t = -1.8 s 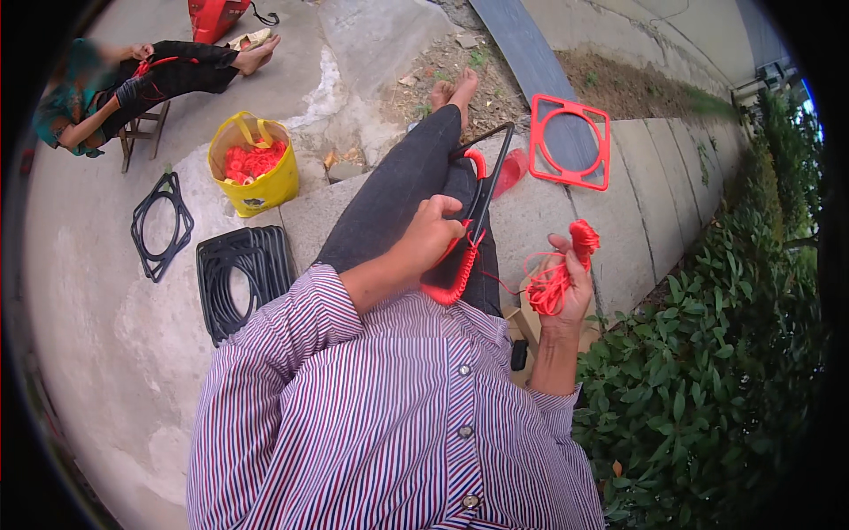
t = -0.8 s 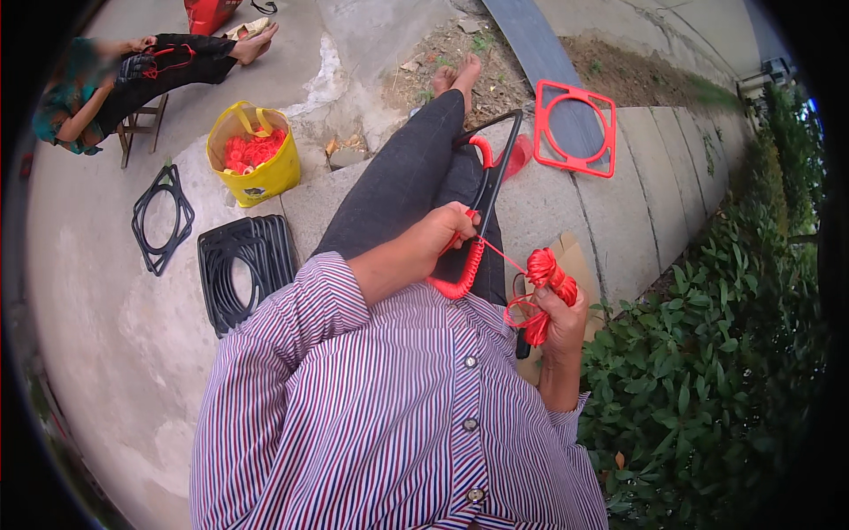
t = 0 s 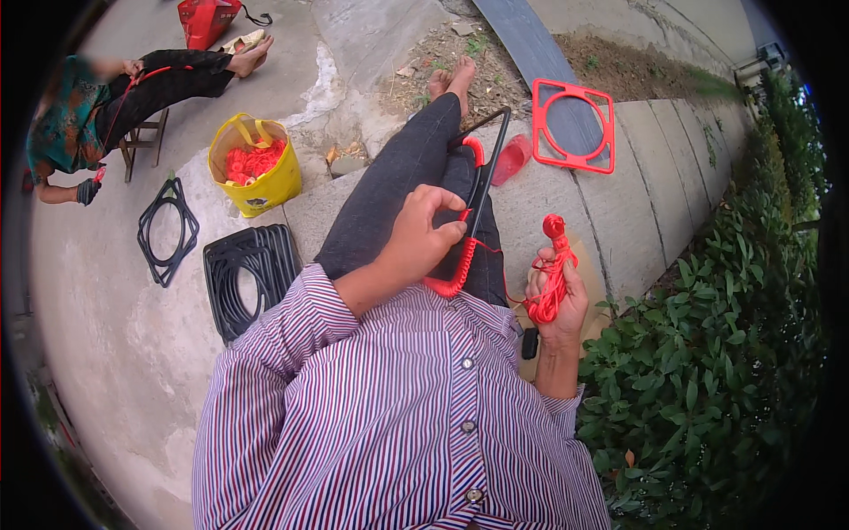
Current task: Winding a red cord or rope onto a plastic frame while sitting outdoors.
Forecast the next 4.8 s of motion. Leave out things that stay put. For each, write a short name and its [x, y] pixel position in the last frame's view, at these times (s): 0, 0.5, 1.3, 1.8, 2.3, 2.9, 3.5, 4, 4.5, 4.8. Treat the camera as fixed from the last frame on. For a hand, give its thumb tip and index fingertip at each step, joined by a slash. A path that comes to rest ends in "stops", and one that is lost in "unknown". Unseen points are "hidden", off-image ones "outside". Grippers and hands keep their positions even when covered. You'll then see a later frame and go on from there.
bundle of red cord: [553, 270] [431, 177] [586, 260] [511, 263] [577, 289] [473, 240] [661, 277] [530, 258] [565, 276] [519, 261]
black plastic frame partly wrapped in red cord: [470, 205] [468, 206] [467, 206] [474, 210] [474, 203] [463, 204] [470, 206] [470, 206] [469, 205] [487, 182]
left hand: [455, 226]/[456, 203] [436, 172]/[446, 137] [457, 221]/[461, 205] [468, 241]/[477, 226] [477, 238]/[481, 211] [459, 226]/[437, 227] [468, 209]/[468, 201] [463, 226]/[472, 220] [479, 214]/[471, 193] [519, 244]/[537, 224]
right hand: [568, 263]/[544, 251] [553, 237]/[525, 225] [623, 274]/[614, 260] [505, 253]/[511, 244] [580, 309]/[571, 279] [466, 251]/[474, 219] [684, 256]/[673, 248] [515, 244]/[517, 252] [573, 254]/[548, 252] [541, 279]/[480, 266]

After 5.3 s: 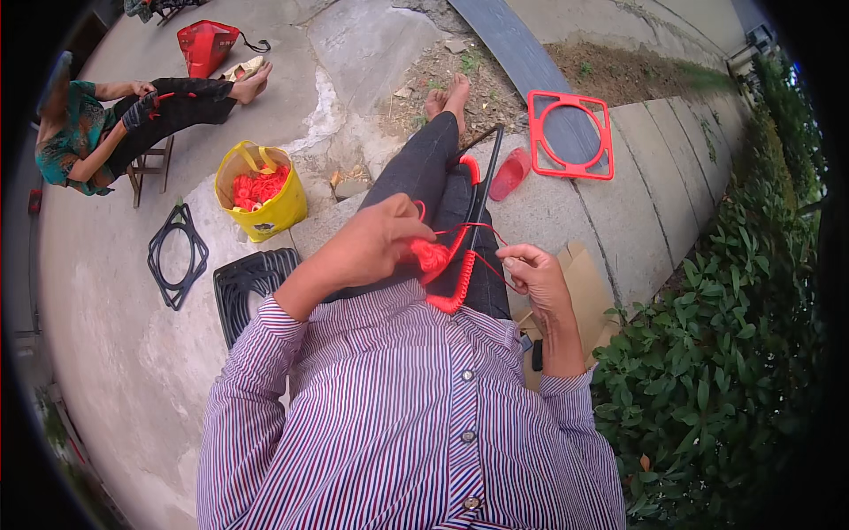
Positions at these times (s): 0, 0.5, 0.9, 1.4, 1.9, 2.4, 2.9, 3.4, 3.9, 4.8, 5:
bundle of red cord: [424, 256] [530, 249] [678, 316] [558, 289] [621, 340] [473, 263] [700, 297] [543, 246] [578, 271] [479, 252] [581, 254]
left hand: [395, 247]/[417, 230] [446, 235]/[450, 210] [467, 254]/[482, 237] [472, 254]/[482, 235] [495, 260]/[500, 225] [443, 218]/[431, 233] [471, 226]/[469, 238] [464, 226]/[468, 222] [457, 239]/[457, 227] [455, 255]/[457, 237] [452, 229]/[454, 209]
right hand: [509, 260]/[502, 252] [564, 263]/[557, 249] [695, 306]/[694, 292] [536, 289]/[537, 261] [648, 354]/[637, 320] [475, 268]/[481, 241] [718, 292]/[705, 292] [534, 247]/[529, 252] [584, 263]/[567, 258] [483, 264]/[488, 253] [611, 261]/[606, 259]

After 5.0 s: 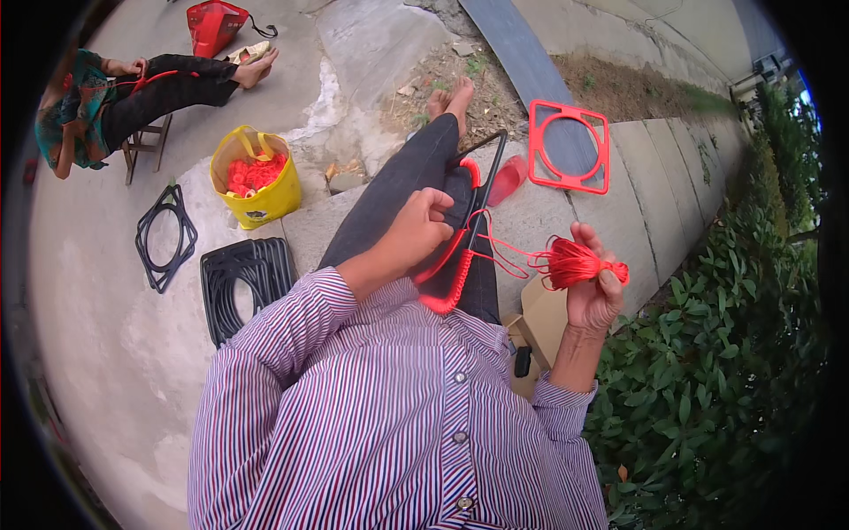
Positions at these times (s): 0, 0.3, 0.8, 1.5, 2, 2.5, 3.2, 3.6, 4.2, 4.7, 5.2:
bundle of red cord: [576, 265] [639, 306] [530, 298] [481, 280] [503, 250] [573, 257] [565, 285] [506, 277] [467, 255] [629, 299] [534, 285]
black plastic frame partly wrapped in red cord: [463, 225] [470, 230] [473, 230] [468, 222] [468, 222] [468, 227] [469, 226] [482, 218] [482, 218] [465, 226] [469, 230]
left hand: [449, 231]/[453, 211] [466, 253]/[476, 242] [466, 253]/[471, 245] [437, 221]/[428, 240] [471, 206]/[474, 230] [470, 235]/[465, 241] [467, 237]/[464, 234] [509, 263]/[525, 249] [442, 260]/[449, 243] [462, 248]/[474, 237] [468, 250]/[475, 239]
right hand: [604, 274]/[599, 272] [649, 294]/[651, 281] [520, 307]/[517, 277] [484, 289]/[482, 267] [517, 269]/[527, 228] [580, 260]/[557, 235] [567, 282]/[568, 266] [496, 312]/[479, 284] [466, 265]/[465, 257] [669, 299]/[663, 275] [515, 270]/[520, 261]

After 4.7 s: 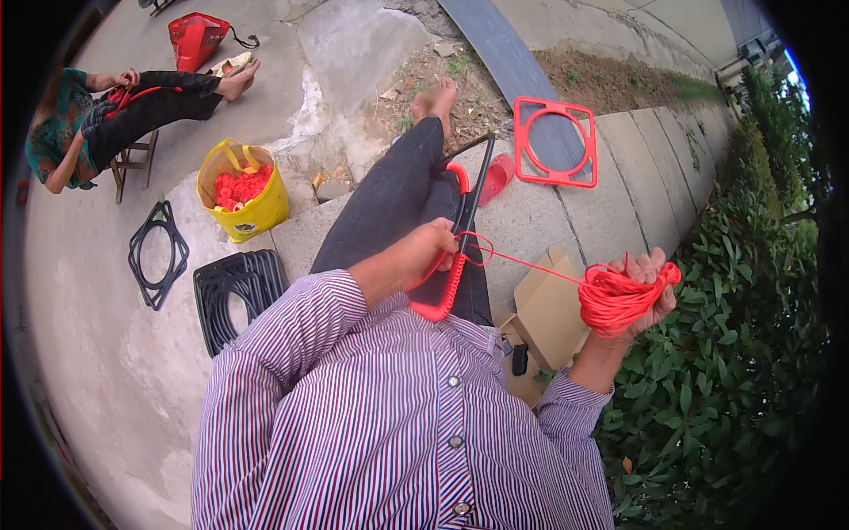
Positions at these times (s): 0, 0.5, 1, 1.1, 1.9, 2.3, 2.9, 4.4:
bundle of red cord: [624, 294] [526, 284] [590, 338] [529, 319] [529, 251] [530, 278] [515, 291] [558, 289]
black plastic frame partly wrapped in red cord: [454, 228] [458, 231] [465, 214] [455, 228] [455, 228] [457, 229] [458, 230] [450, 228]
left hand: [453, 249]/[464, 238] [459, 251]/[466, 240] [481, 250]/[482, 227] [462, 222]/[455, 217] [457, 208]/[455, 206] [450, 243]/[459, 224] [452, 237]/[454, 242] [454, 231]/[451, 227]
right hand: [664, 292]/[657, 269] [506, 270]/[511, 260] [615, 346]/[589, 306] [539, 323]/[523, 288] [570, 250]/[564, 231] [529, 257]/[521, 247] [508, 269]/[503, 269] [583, 264]/[557, 247]

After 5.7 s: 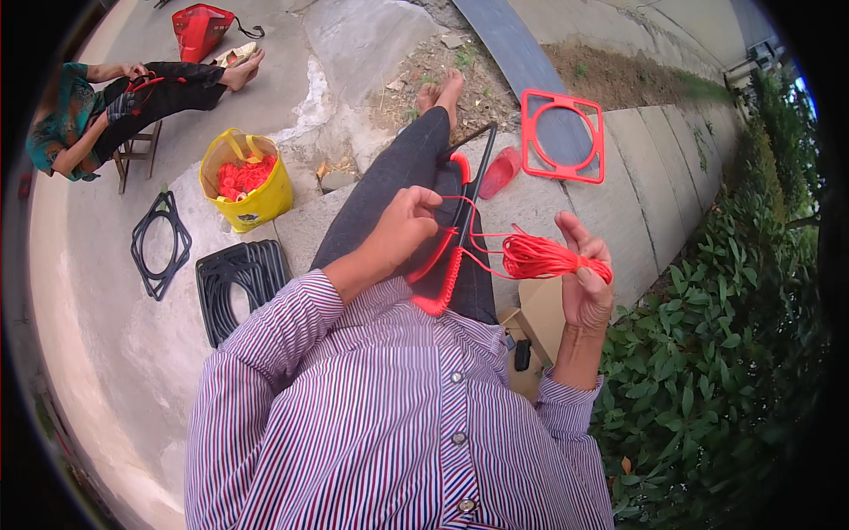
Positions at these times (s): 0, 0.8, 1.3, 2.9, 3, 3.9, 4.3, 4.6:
bundle of red cord: [549, 258] [530, 271] [608, 365] [562, 277] [533, 275] [523, 289] [448, 213] [407, 268]
black plastic frame partly wrapped in red cord: [454, 223] [457, 226] [461, 226] [457, 226] [457, 227] [470, 202] [474, 220] [474, 220]
left hand: [432, 228]/[438, 208] [452, 254]/[469, 240] [452, 247]/[456, 228] [475, 233]/[461, 232] [474, 235]/[460, 233] [481, 274]/[485, 239] [444, 195]/[461, 168] [396, 264]/[410, 252]
right hand: [577, 272]/[581, 257] [523, 265]/[529, 255] [627, 367]/[644, 334] [566, 256]/[560, 244] [539, 256]/[534, 246] [546, 269]/[518, 262] [519, 262]/[474, 247] [452, 251]/[450, 247]

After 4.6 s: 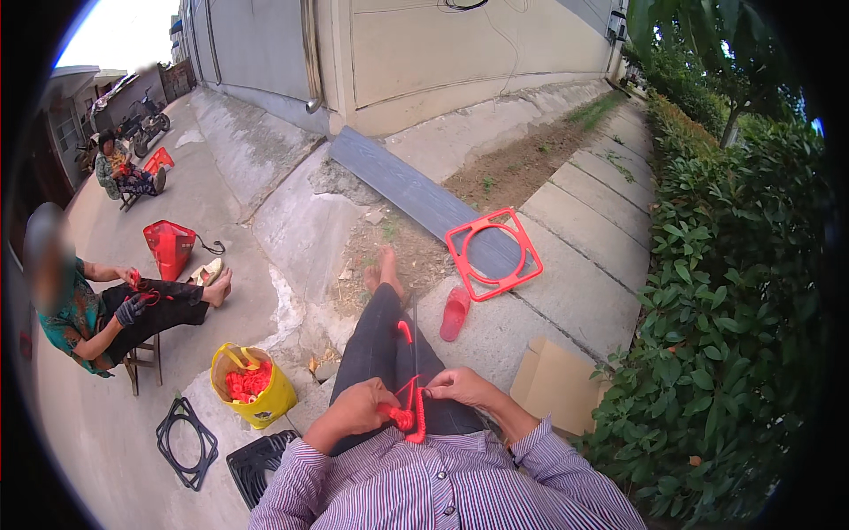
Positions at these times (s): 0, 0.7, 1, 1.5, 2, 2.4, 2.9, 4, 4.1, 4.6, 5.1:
bundle of red cord: [398, 416] [533, 352] [596, 349] [481, 396] [495, 391] [438, 395] [426, 398] [493, 357] [499, 356] [496, 375] [467, 401]
black plastic frame partly wrapped in red cord: [413, 374] [414, 368] [414, 371] [421, 371] [409, 370] [409, 370] [409, 370] [420, 370] [421, 370] [423, 369] [414, 357]
left hand: [388, 416]/[396, 404] [413, 376]/[417, 361] [427, 386]/[434, 376] [433, 384]/[442, 378] [426, 362]/[426, 354] [405, 382]/[403, 389] [397, 373]/[392, 381] [418, 377]/[429, 372] [422, 377]/[433, 374] [424, 378]/[431, 376] [453, 395]/[448, 375]
right hand: [430, 392]/[430, 389] [569, 345]/[558, 334] [595, 329]/[594, 325] [470, 398]/[470, 383] [504, 397]/[485, 378] [435, 403]/[434, 389] [426, 394]/[423, 379] [483, 353]/[481, 353] [489, 350]/[486, 351] [491, 371]/[494, 374] [485, 381]/[460, 391]

